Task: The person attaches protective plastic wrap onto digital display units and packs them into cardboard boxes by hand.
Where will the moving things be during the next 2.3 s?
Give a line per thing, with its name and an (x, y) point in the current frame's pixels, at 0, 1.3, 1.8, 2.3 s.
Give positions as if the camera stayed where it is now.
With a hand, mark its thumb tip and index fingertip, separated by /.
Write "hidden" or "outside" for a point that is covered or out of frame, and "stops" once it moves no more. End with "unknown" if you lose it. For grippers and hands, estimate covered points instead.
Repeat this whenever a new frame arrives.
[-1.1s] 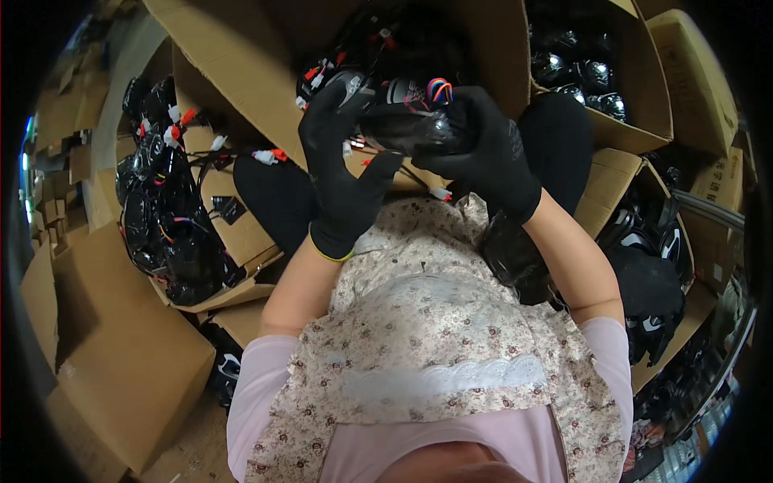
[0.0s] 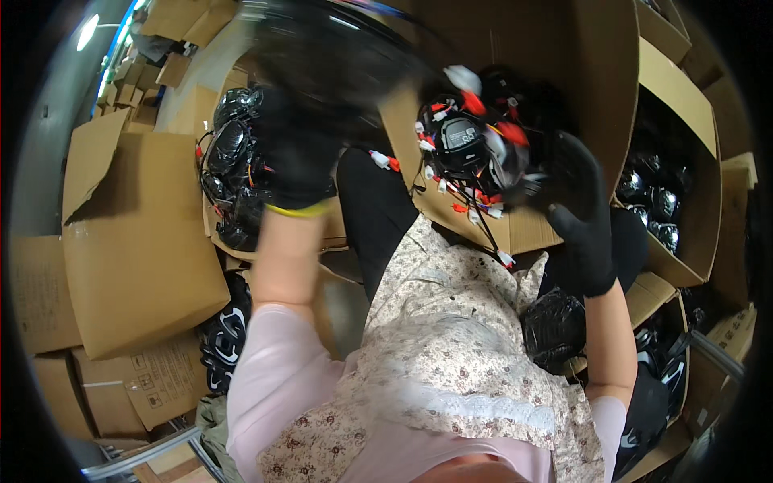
plastic-wrapped black display unit with cables: (332, 54) (186, 53) hidden hidden
black digital display unit with cables: (510, 163) (404, 103) (464, 144) (447, 184)
left hand: (270, 102)/(295, 61) (160, 60)/(173, 38) (317, 96)/(320, 82) (429, 163)/(434, 111)
right hand: (548, 210)/(564, 140) (421, 132)/(413, 104) (504, 122)/(481, 115) (469, 159)/(458, 131)

